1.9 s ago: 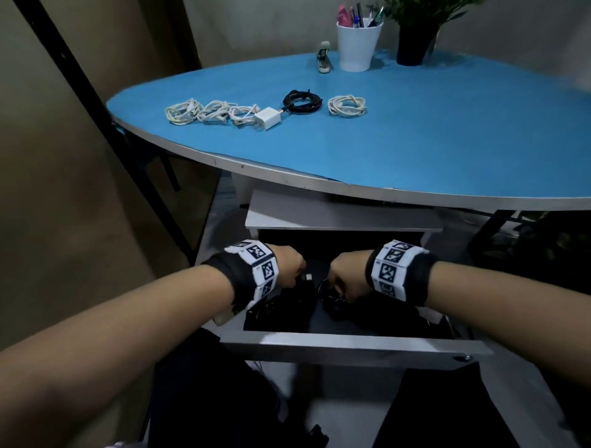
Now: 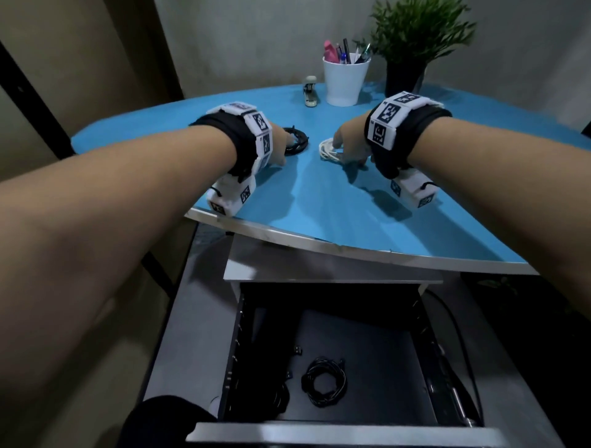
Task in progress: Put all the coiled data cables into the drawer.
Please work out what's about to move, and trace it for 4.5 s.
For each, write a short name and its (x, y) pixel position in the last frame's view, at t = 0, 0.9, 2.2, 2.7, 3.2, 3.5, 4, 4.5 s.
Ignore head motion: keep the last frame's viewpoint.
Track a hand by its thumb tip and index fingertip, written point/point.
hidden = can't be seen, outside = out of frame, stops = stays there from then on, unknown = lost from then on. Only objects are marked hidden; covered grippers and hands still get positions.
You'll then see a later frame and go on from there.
black cable with white charger: (293, 141) (297, 268) hidden (284, 339) stops
coiled white cable: (331, 150) (350, 295) (332, 332) (342, 335) stops
coiled white cable: (223, 157) (223, 157) (223, 157) (223, 157) (223, 157) (217, 159) (231, 174) (259, 232)
coiled white cable: (189, 156) (189, 156) (189, 156) (189, 156) (189, 156) (196, 153) (191, 172) (220, 240)
left hand: (284, 159)/(287, 138) (312, 268)/(300, 263) unknown
right hand: (346, 167)/(346, 160) (365, 321)/(383, 307) (348, 343)/(352, 337) (295, 302)/(299, 307) (240, 177)/(251, 179) (229, 162)/(226, 153) (245, 191)/(252, 170) (275, 237)/(275, 232)

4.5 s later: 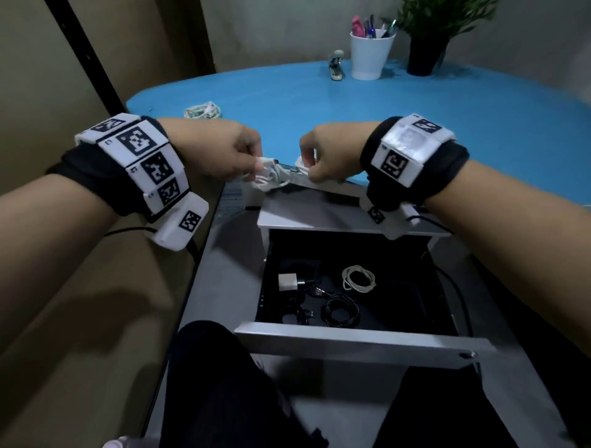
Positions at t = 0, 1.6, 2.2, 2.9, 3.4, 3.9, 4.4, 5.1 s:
grey cabinet drawer: (358, 305) (358, 305) (358, 305) (358, 305) (358, 305) (358, 305) (358, 305) (357, 263)
coiled white cable: (301, 166) (404, 291) (397, 282) (397, 282) (397, 282) (397, 282) (397, 282) hidden
coiled white cable: (269, 174) (383, 313) (383, 313) hidden hidden hidden hidden hidden
coiled white cable: (202, 112) (202, 112) (202, 112) (203, 118) (263, 198) (307, 250) (308, 260) hidden
left hand: (264, 167)/(254, 169) (356, 344)/(339, 326) (214, 138)/(209, 139) (200, 125)/(189, 124) (254, 211)/(246, 209) (304, 254)/(297, 250) (307, 267)/(303, 267) (208, 318)/(201, 306)
right hand: (312, 174)/(312, 171) (381, 282)/(383, 282) (295, 208)/(298, 212) (306, 329)/(304, 313) (342, 328)/(350, 317) (342, 371)/(359, 352) (343, 347)/(357, 335) (352, 269)/(348, 243)

